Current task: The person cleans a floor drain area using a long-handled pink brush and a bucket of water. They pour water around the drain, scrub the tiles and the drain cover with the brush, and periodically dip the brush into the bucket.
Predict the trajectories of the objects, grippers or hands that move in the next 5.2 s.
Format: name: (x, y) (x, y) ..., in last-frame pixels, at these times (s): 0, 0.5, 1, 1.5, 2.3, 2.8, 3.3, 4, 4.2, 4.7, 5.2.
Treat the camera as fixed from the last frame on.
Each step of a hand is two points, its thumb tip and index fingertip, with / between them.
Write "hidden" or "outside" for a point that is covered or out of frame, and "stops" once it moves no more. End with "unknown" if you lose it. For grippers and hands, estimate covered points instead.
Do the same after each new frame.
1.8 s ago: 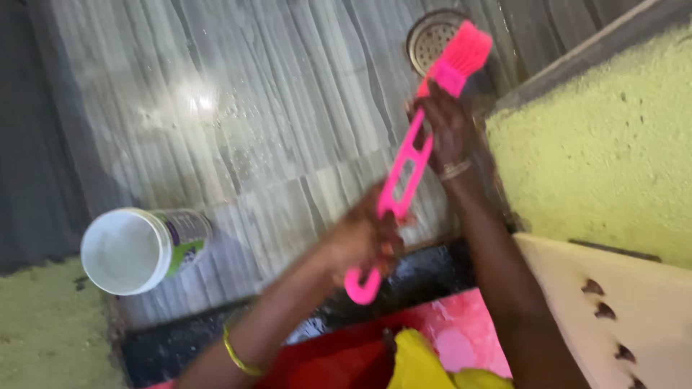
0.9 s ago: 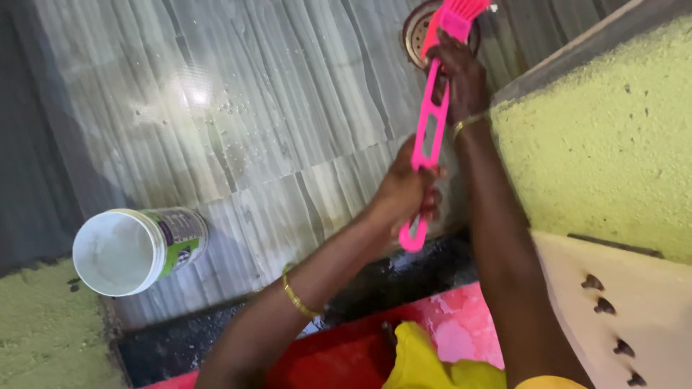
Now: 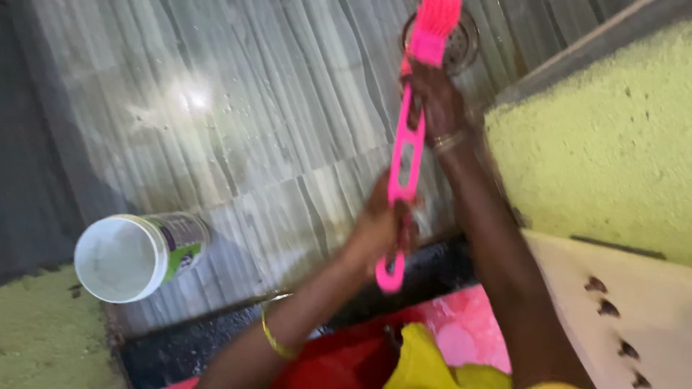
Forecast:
long-handled pink scrub brush: (411, 133) (430, 132) (405, 111) (320, 141) (361, 150) (330, 155) (361, 170) (261, 115) (256, 107) (201, 113) (154, 156)
left hand: (401, 208)/(401, 166) (420, 195)/(415, 159) (397, 174)/(389, 135) (348, 215)/(333, 188) (370, 218)/(376, 213) (369, 228)/(372, 229) (400, 245)/(406, 247) (345, 180)/(347, 182) (315, 179)/(323, 184) (293, 169)/(305, 174) (293, 201)/(289, 186)
right hand: (415, 88)/(410, 82) (440, 77)/(439, 71) (407, 52)/(401, 49) (310, 94)/(290, 83) (353, 114)/(339, 103) (307, 103)/(337, 70) (342, 127)/(362, 93) (228, 81)/(241, 60) (218, 71)/(232, 36) (156, 87)/(174, 76) (97, 146)/(82, 93)

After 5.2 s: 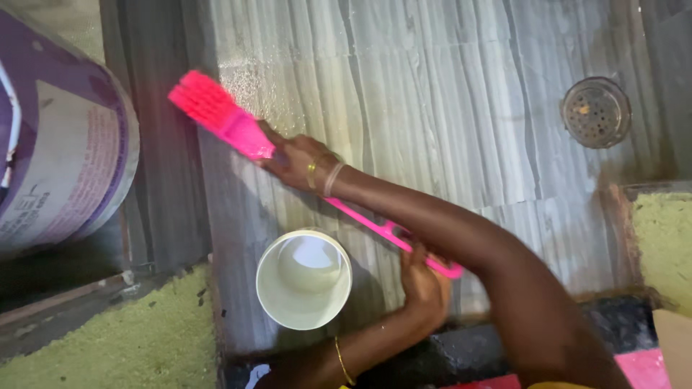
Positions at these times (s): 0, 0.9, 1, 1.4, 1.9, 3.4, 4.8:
long-handled pink scrub brush: (305, 178) (392, 182) (437, 164) (447, 183) (478, 172) (363, 208) (446, 244)
left hand: (419, 247)/(414, 229) (459, 266)/(473, 283) (473, 260)/(484, 277) (481, 273)/(492, 297) (498, 269)/(512, 290) (452, 280)/(471, 302) (489, 310)/(501, 321)
right hand: (263, 161)/(262, 111) (362, 154)/(374, 114) (414, 124)/(441, 94) (409, 137)/(426, 106) (454, 122)/(466, 115) (332, 181)/(340, 132) (427, 201)/(443, 167)

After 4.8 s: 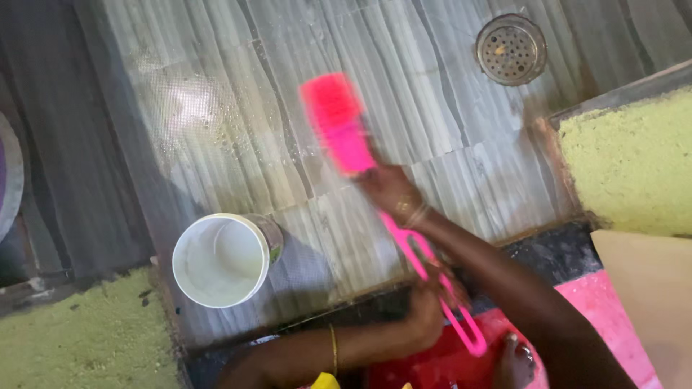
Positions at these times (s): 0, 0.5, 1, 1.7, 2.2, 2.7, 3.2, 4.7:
long-handled pink scrub brush: (387, 211) (419, 182) (442, 174) (435, 176) (443, 172) (453, 161) (495, 141) (512, 133)
left hand: (435, 264)/(448, 272) (453, 252)/(460, 265) (451, 243)/(462, 262) (439, 241)/(447, 259) (434, 239)/(452, 255) (433, 227)/(455, 247) (458, 213)/(476, 242) (521, 235)/(529, 231)
right hand: (363, 172)/(373, 136) (400, 144)/(415, 106) (423, 119)/(433, 105) (420, 121)/(452, 101) (433, 111)/(450, 97) (445, 100)/(458, 98) (489, 88)/(523, 70) (504, 73)/(535, 50)

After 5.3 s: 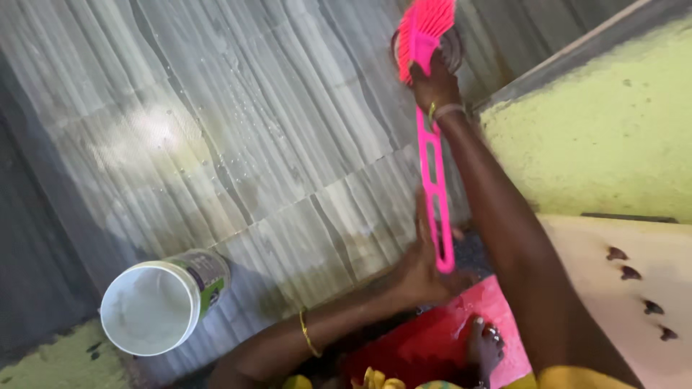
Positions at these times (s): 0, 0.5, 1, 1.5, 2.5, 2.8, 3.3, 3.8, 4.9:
long-handled pink scrub brush: (429, 130) (408, 145) (423, 119) (435, 129) (428, 123) (428, 120) (419, 190) (393, 111) (426, 165)
left hand: (477, 278)/(417, 193) (443, 231)/(424, 233) (431, 185)/(425, 190) (449, 189)/(432, 195) (479, 220)/(469, 220) (461, 185)/(458, 208) (450, 267)/(444, 266) (426, 209)/(419, 206) (452, 290)/(451, 281)
right hand: (412, 65)/(439, 47) (408, 141)/(398, 103) (419, 105)/(418, 100) (430, 100)/(423, 90) (431, 88)/(423, 81) (426, 86)/(420, 74) (407, 131)/(394, 121) (390, 94)/(377, 76) (395, 125)/(412, 102)

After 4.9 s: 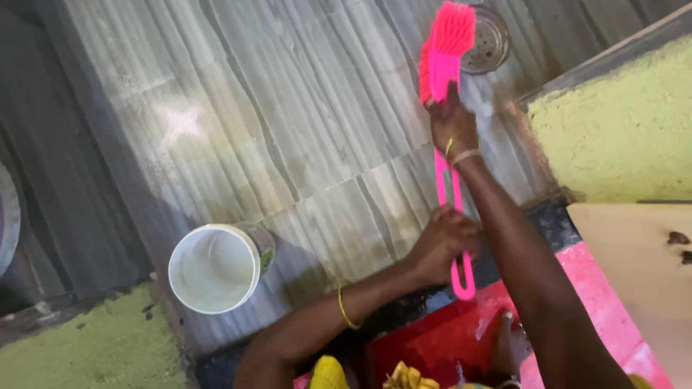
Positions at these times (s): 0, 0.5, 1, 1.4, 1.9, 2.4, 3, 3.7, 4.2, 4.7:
long-handled pink scrub brush: (447, 149) (389, 173) (424, 148) (415, 152) (384, 121) (323, 100) (318, 93) (383, 119) (412, 153) (445, 112)
left hand: (465, 270)/(465, 261) (453, 278)/(460, 264) (440, 269)/(443, 261) (424, 274)/(428, 267) (412, 241)/(423, 233) (393, 221)/(401, 209) (384, 197)/(392, 185) (423, 229)/(414, 221) (444, 265)/(426, 250) (463, 202)/(442, 198)
right hand: (417, 110)/(436, 89) (374, 121)/(383, 94) (393, 108)/(408, 90) (391, 118)/(402, 96) (350, 83)/(364, 62) (285, 82)/(291, 52) (290, 71)/(296, 52) (365, 79)/(377, 36) (398, 98)/(419, 57) (434, 80)/(464, 43)

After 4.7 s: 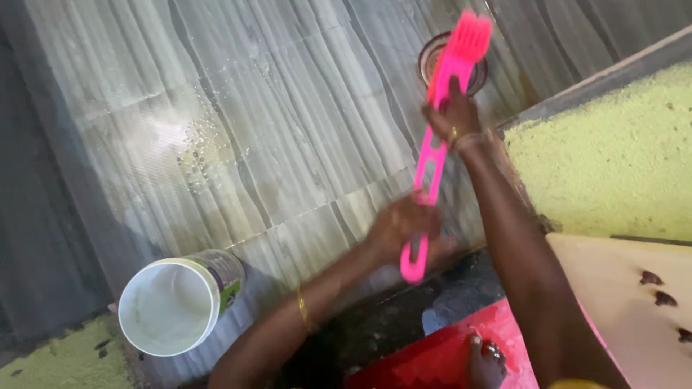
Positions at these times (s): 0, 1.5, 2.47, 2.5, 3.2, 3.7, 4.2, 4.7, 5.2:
long-handled pink scrub brush: (436, 146) (456, 136) (439, 144) (441, 136) (458, 142) (457, 128) (460, 169) (398, 180) (394, 122)
left hand: (453, 243)/(432, 238) (482, 246)/(471, 242) (450, 255)/(441, 245) (452, 247)/(442, 237) (450, 256)/(441, 245) (462, 246)/(463, 237) (476, 283)/(482, 272) (385, 306)/(355, 289) (361, 118)/(353, 134)
right hand: (425, 110)/(455, 74) (445, 84)/(473, 45) (431, 93)/(458, 49) (436, 87)/(465, 45) (449, 94)/(481, 61) (446, 81)/(470, 47) (448, 107)/(465, 69) (422, 136)/(431, 100) (419, 119)/(399, 102)

